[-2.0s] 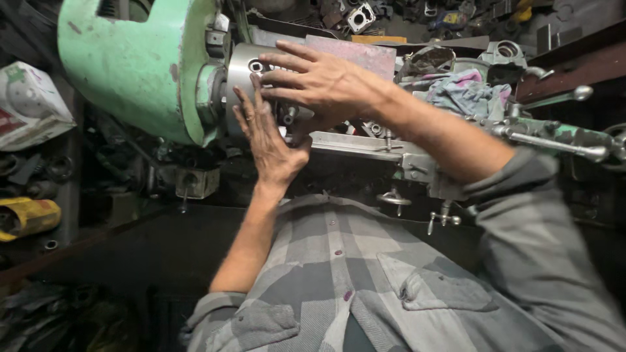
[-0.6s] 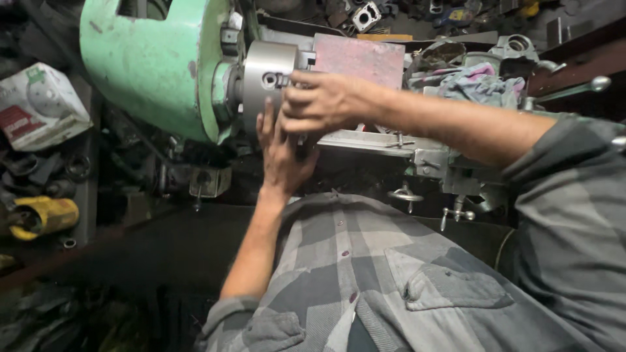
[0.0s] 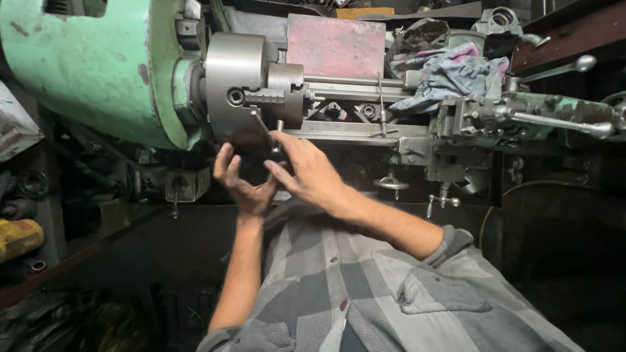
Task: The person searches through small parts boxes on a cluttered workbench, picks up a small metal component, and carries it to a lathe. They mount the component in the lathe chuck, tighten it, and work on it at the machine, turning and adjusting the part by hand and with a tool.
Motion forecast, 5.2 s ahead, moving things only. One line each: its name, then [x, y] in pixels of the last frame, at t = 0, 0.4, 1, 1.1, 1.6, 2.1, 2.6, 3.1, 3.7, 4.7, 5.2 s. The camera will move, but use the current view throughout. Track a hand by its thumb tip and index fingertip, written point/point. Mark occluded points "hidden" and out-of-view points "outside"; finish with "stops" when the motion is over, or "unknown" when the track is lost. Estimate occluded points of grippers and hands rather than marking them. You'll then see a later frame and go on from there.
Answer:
steel T-handle chuck key: [271, 137] [266, 185] [281, 184] [281, 184] [289, 175] [291, 176] [292, 172] [273, 191] [273, 191] [286, 191] [277, 192]
left hand: [275, 163]/[236, 159] [203, 187]/[163, 174] [205, 178]/[166, 167] [207, 169]/[190, 159] [215, 118]/[212, 111] [235, 63]/[219, 36] [250, 152]/[234, 147] [207, 188]/[159, 177] [216, 172]/[201, 163] [278, 193]/[278, 187] [197, 175]/[190, 172]
right hand: [267, 166]/[273, 132] [275, 193]/[273, 181] [278, 202]/[287, 194] [279, 201]/[288, 194] [288, 190]/[297, 184] [287, 190]/[296, 181] [287, 187]/[298, 181] [279, 206]/[285, 196] [282, 203]/[286, 194] [381, 121]/[391, 113] [376, 109]/[374, 97]

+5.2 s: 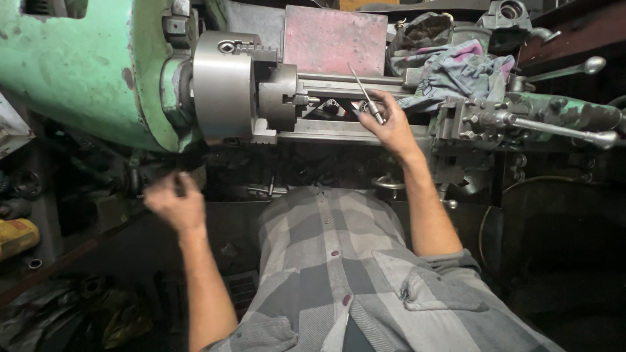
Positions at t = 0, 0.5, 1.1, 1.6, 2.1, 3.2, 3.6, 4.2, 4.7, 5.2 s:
long thin T-handle tap wrench: [368, 99] [361, 105] [353, 100] [358, 102] [354, 100] [354, 101] stops
left hand: [184, 175]/[177, 171] [178, 174]/[155, 169] [186, 178]/[157, 166] [194, 187]/[157, 167] [190, 186]/[160, 163] [196, 175]/[161, 169] [201, 178]/[160, 169] [200, 172]/[164, 166] [200, 173]/[152, 176] [202, 176]/[151, 171]
right hand: [367, 110]/[365, 97] [367, 111]/[363, 104] [362, 105]/[356, 100] [400, 105]/[379, 95] [405, 102]/[378, 91] [398, 96]/[379, 96] [398, 95]/[378, 98] [397, 94]/[374, 100] [394, 93]/[371, 101] [391, 93]/[368, 101]

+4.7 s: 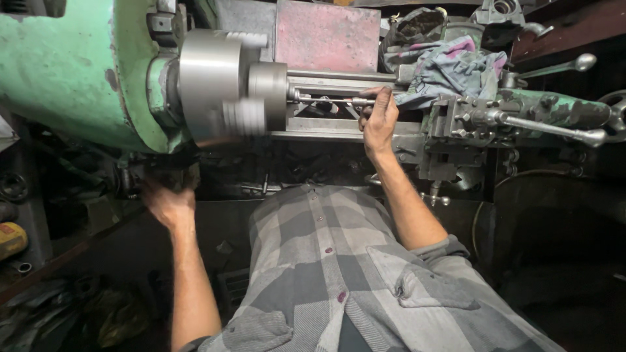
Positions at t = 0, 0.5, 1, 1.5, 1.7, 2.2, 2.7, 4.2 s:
long thin T-handle tap wrench: [344, 101] [343, 100] [341, 100] [339, 99] [339, 99] [338, 98] [338, 98] [369, 102]
right hand: [388, 90]/[365, 97] [385, 89]/[362, 97] [381, 88]/[357, 97] [380, 87]/[356, 97] [379, 87]/[356, 97] [377, 85]/[354, 96] [377, 89]/[356, 99] [365, 130]/[363, 119]

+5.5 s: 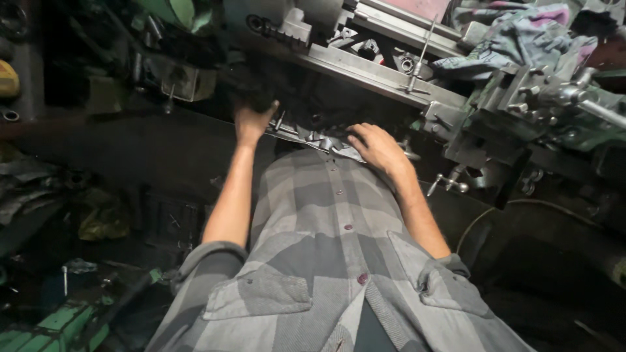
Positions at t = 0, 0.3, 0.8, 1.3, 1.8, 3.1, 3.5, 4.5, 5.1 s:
gray strip of emery cloth: hidden [301, 123] [347, 149] [342, 127] [288, 122] [302, 131] [313, 124] [321, 98] [377, 36]
left hand: [279, 106]/[260, 92] [283, 137]/[311, 128] [332, 157]/[342, 155] [322, 137]/[322, 134] [276, 124]/[269, 119] [276, 144]/[286, 140] [294, 143]/[295, 134] [275, 105]/[271, 94] [209, 90]/[176, 63]
right hand: [350, 139]/[350, 130] [354, 145]/[350, 136] [357, 152]/[351, 127] [346, 122]/[351, 116] [323, 124]/[328, 114] [306, 150]/[307, 111] [314, 124]/[321, 113] [324, 106]/[323, 90] [381, 40]/[385, 22]

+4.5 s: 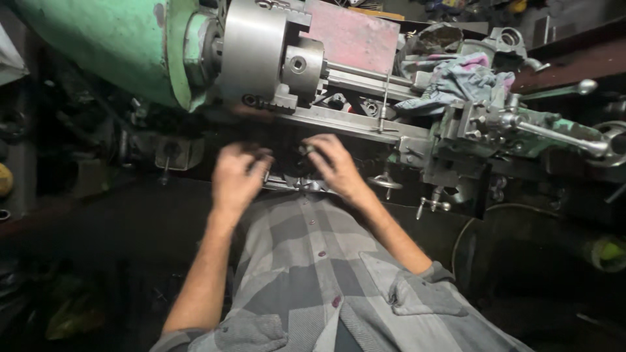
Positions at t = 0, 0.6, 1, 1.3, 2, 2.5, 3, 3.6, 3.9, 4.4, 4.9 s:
gray strip of emery cloth: [307, 150] [347, 93] [333, 84] stops
left hand: [267, 162]/[261, 153] [195, 156]/[162, 137] [195, 149]/[162, 131] [194, 150]/[165, 134] [188, 152]/[164, 140] [185, 149]/[165, 137] [184, 148]/[164, 134] [184, 146]/[161, 133] [185, 146]/[165, 137] [187, 147]/[163, 135] [188, 148]/[168, 138]
right hand: [312, 156]/[308, 142] [351, 96]/[352, 82] [337, 91]/[336, 79] stops

